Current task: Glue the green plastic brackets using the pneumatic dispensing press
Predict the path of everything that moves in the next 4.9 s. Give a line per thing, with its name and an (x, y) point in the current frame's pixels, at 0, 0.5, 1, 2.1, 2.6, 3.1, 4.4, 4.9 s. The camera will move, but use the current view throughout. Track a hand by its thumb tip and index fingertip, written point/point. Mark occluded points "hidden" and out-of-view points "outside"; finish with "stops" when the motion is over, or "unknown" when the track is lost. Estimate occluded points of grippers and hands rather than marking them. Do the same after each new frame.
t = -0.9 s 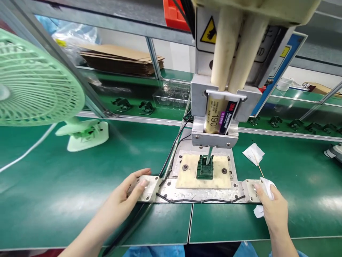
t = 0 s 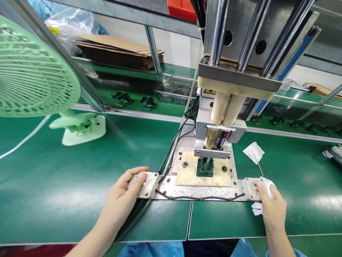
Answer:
green plastic bracket: (205, 166) (205, 166) (205, 166) (205, 166) (205, 166) (205, 166) (206, 205) (209, 248)
white wiping cloth: (265, 193) (265, 192) (265, 192) (264, 196) (263, 194) (262, 192) (278, 197) outside
right hand: (258, 183)/(265, 198) (258, 183)/(266, 199) (258, 183)/(266, 199) (258, 186)/(258, 191) unknown

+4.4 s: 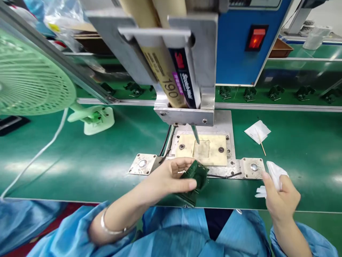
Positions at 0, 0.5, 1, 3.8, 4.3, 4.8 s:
green plastic bracket: (193, 182) (190, 218) (188, 233) hidden hidden hidden
green plastic bracket: hidden hidden hidden hidden (152, 134) (171, 159)
white wiping cloth: (274, 176) (207, 233) (259, 238) hidden (273, 175) (273, 177)
left hand: (199, 183)/(201, 167) (196, 238)/(205, 199) outside/(183, 215) unknown
right hand: (262, 173)/(272, 190) (211, 228)/(222, 253) (245, 239)/(244, 237) unknown

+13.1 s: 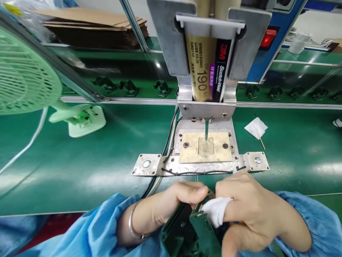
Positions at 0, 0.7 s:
white wiping cloth: (216, 211) (234, 225)

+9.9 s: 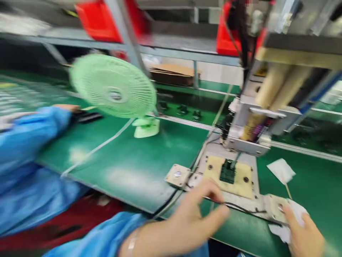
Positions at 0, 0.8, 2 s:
green plastic bracket: (228, 171) (232, 183) (236, 252)
white wiping cloth: hidden (294, 217) outside
left hand: (218, 204)/(215, 195) (236, 175)/(225, 182) outside/(239, 219)

